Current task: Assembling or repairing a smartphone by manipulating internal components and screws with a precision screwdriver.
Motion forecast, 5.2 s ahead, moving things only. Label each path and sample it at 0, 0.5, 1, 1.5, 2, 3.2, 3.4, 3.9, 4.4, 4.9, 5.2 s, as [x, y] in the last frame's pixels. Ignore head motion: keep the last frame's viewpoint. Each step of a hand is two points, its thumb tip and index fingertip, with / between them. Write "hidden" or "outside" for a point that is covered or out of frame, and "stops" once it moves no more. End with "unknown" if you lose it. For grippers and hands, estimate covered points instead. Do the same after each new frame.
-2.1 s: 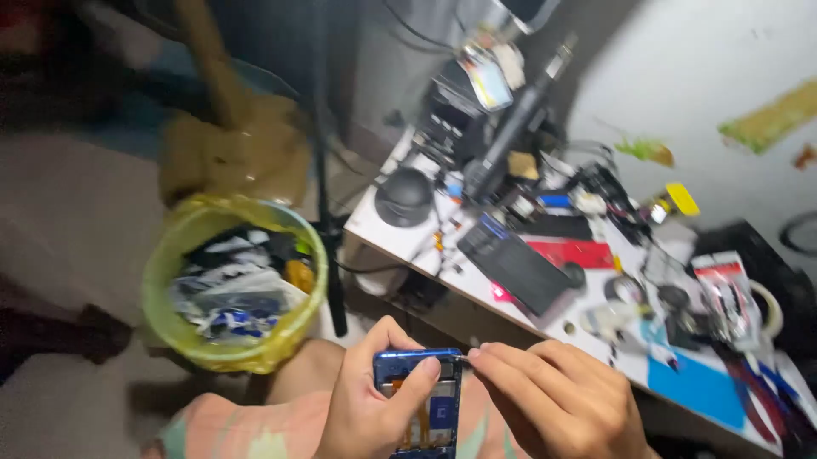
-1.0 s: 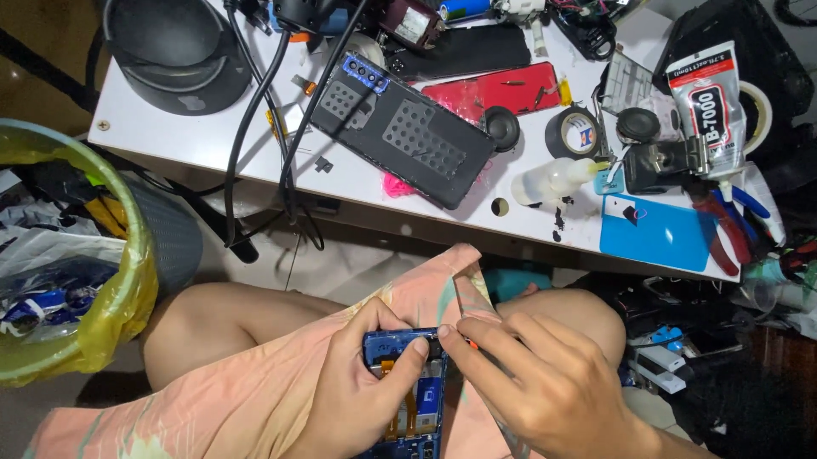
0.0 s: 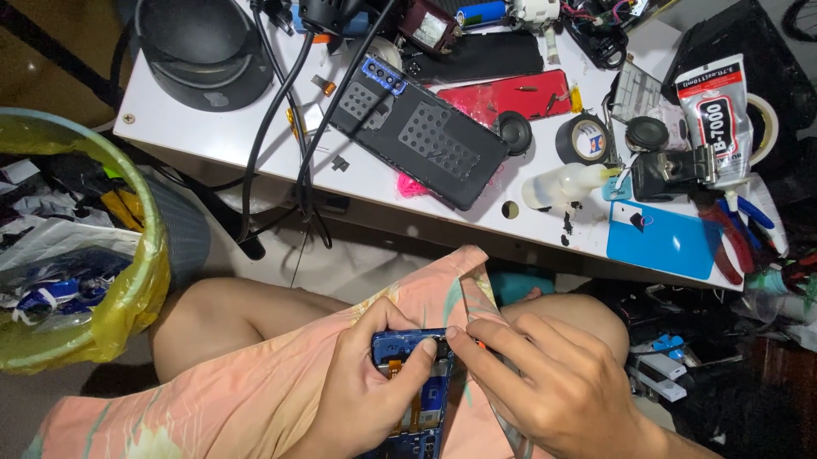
opened blue smartphone: [411, 403] [409, 407] [407, 406] [414, 410] [414, 410] [417, 410] [417, 406] [417, 408] [414, 422] [417, 457] outside
orange and black precision screwdriver: [481, 343] [476, 345] [473, 347] [456, 358] [462, 354] hidden hidden [499, 340] [533, 356] [495, 396] [504, 402]
left hand: [430, 351]/[413, 350] [430, 354]/[414, 351] [430, 353]/[412, 354] [437, 358]/[421, 358] [440, 358]/[422, 363] [436, 364]/[429, 354] [439, 359]/[424, 355] [444, 364]/[432, 328] [435, 361]/[444, 344] [453, 385]/[463, 373] [462, 386]/[469, 379]
right hand: [476, 373]/[456, 338] [467, 368]/[450, 341] [468, 373]/[447, 342] [452, 376]/[428, 345] [465, 378]/[440, 347] [444, 376]/[432, 353] [464, 374]/[437, 343] [467, 365]/[455, 340] [492, 367]/[488, 361] [476, 408]/[448, 369] [483, 399]/[467, 369]

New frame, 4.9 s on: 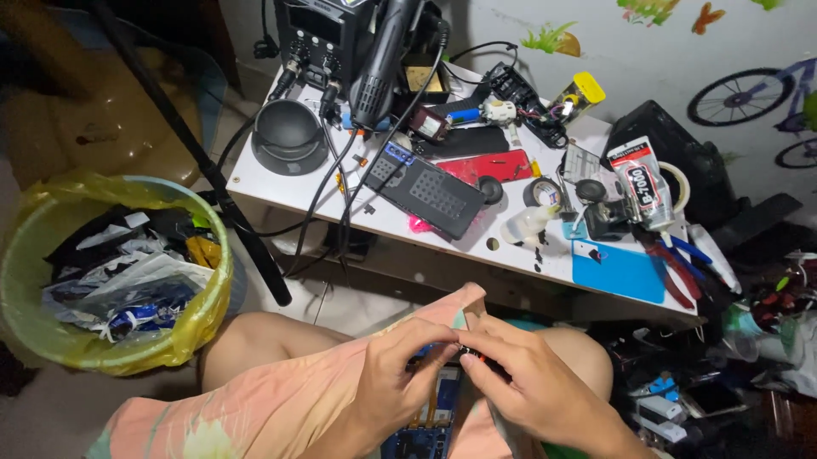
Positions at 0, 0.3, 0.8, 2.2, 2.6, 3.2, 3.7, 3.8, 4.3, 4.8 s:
opened blue smartphone: [428, 408] [440, 421] [439, 414] [430, 324] [441, 336] [400, 322] [318, 328] [261, 343] [139, 347] [224, 319]
orange and black precision screwdriver: [483, 358] [491, 370] [506, 354] [518, 235] [518, 246] [412, 206] [313, 169] [242, 191] [176, 209] [296, 212]
left hand: [451, 353]/[458, 341] [458, 356]/[463, 350] [450, 345]/[466, 348] [432, 262]/[437, 239] [453, 289]/[462, 267] [408, 280]/[415, 271] [309, 292]/[320, 281] [254, 300]/[267, 283] [106, 303]/[120, 249] [199, 285]/[198, 248]
right hand: [469, 367]/[448, 343] [475, 370]/[461, 346] [476, 351]/[469, 341] [476, 233]/[465, 233] [470, 246]/[492, 260] [432, 258]/[415, 237] [266, 174]/[292, 203] [199, 203]/[219, 212] [139, 233]/[146, 233] [257, 238]/[234, 226]

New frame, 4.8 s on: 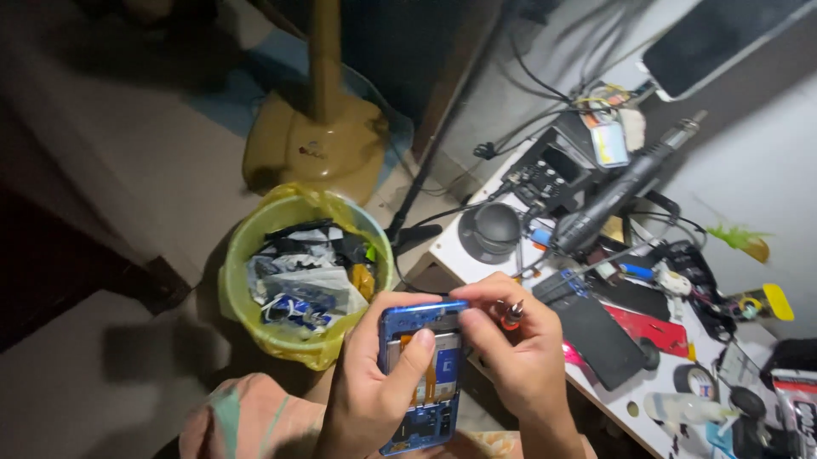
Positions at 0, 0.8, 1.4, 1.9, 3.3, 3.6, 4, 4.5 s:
opened blue smartphone: [423, 377] [445, 363] [441, 365] [467, 405] [495, 421] [495, 421] [506, 427] outside
orange and black precision screwdriver: [511, 317] [537, 354] [517, 364] [535, 392] [566, 413] [562, 428] [564, 422] [595, 449]
left hand: [426, 344]/[435, 313] [463, 361]/[458, 339] [464, 351]/[452, 346] [478, 359]/[472, 348] [499, 366]/[494, 348] [499, 370]/[494, 354] [507, 366]/[515, 348] [536, 393]/[554, 386]
right hand: [465, 320]/[456, 303] [486, 351]/[480, 333] [479, 353]/[482, 335] [486, 377]/[482, 345] [516, 384]/[511, 363] [516, 394]/[515, 373] [519, 392]/[517, 374] [563, 425]/[558, 397]

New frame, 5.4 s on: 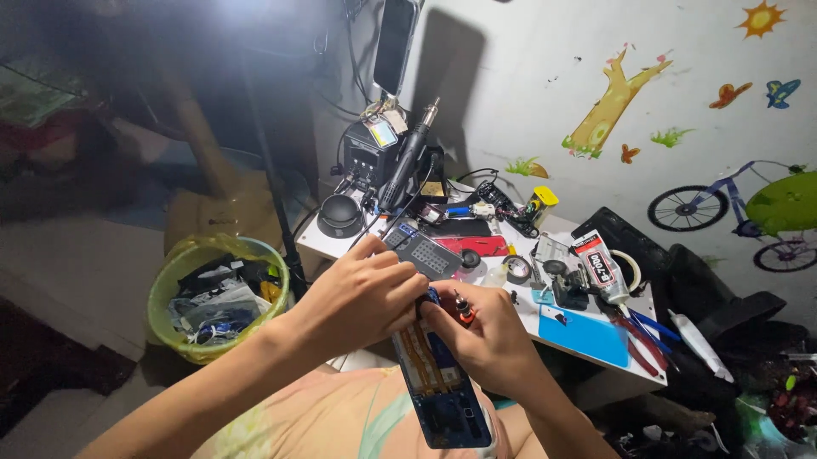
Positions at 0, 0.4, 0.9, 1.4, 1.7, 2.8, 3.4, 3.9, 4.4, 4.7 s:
opened blue smartphone: [437, 372] [446, 381] [435, 385] [375, 369] [349, 363] [348, 387] [351, 394] [352, 379] stops
orange and black precision screwdriver: [465, 311] [486, 324] [470, 327] [398, 307] [372, 301] [419, 351] [438, 349] [425, 361] [423, 366] [418, 365]
left hand: [417, 307]/[410, 293] [384, 287]/[381, 285] [416, 311]/[417, 304] [357, 299]/[350, 298] [327, 285]/[317, 281] [352, 349]/[347, 332] [363, 356]/[359, 340] [360, 346]/[353, 344] stops
right hand: [425, 311]/[417, 300] [441, 322]/[428, 310] [428, 326]/[412, 315] [368, 312]/[361, 318] [339, 308]/[328, 306] [418, 330]/[423, 294] [407, 351]/[399, 343] [398, 365]/[409, 353] [397, 371]/[403, 358] [393, 369]/[396, 356]

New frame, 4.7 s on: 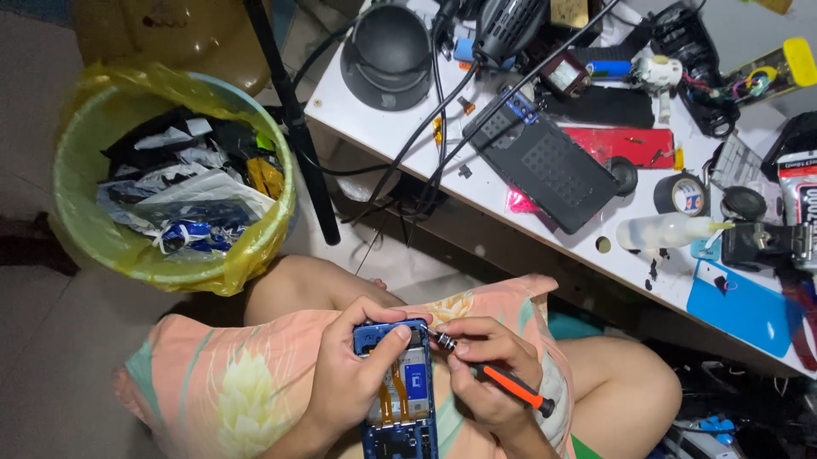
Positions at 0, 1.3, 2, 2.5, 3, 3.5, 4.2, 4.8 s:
orange and black precision screwdriver: [494, 374] [493, 342] [495, 353] [506, 353] [508, 354] [506, 356] [491, 368] [504, 368]
right hand: [452, 363]/[462, 356] [456, 340]/[461, 336] [457, 360]/[457, 354] [465, 353]/[470, 355] [470, 352]/[476, 354] [462, 355]/[472, 358] [451, 370]/[453, 366] [462, 370]/[461, 366]

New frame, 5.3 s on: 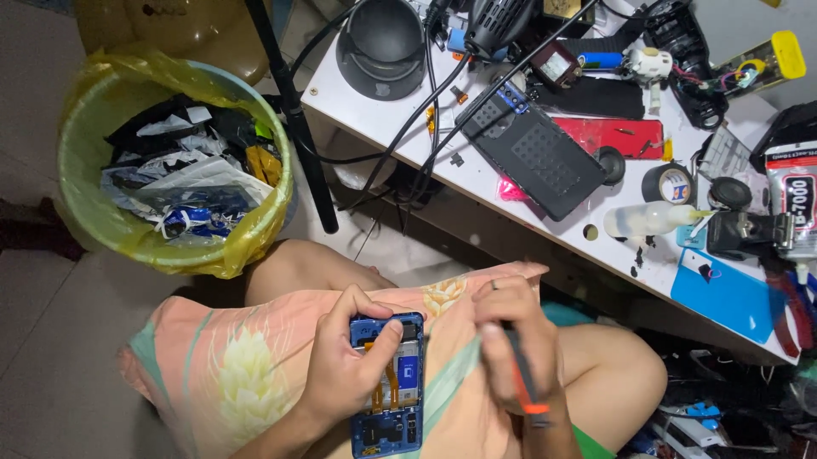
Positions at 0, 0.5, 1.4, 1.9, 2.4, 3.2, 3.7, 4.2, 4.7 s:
opened blue smartphone: [387, 385] [385, 399] [373, 436] [369, 354] [367, 293] [389, 394] [377, 400] [373, 393] [368, 408]
orange and black precision screwdriver: [521, 367] [452, 394] [220, 182] [534, 267] [517, 300] [482, 367] [461, 377] [437, 371] [440, 412]
left hand: [398, 329]/[383, 324] [396, 342]/[385, 334] [405, 378]/[402, 371] unknown
right hand: [486, 333]/[478, 317] [416, 325]/[415, 318] [159, 166]/[201, 168] [504, 231]/[482, 227] [418, 207]/[402, 221] [430, 336]/[414, 340] [402, 354]/[385, 351] [374, 366]/[371, 353] [372, 387]/[376, 386]

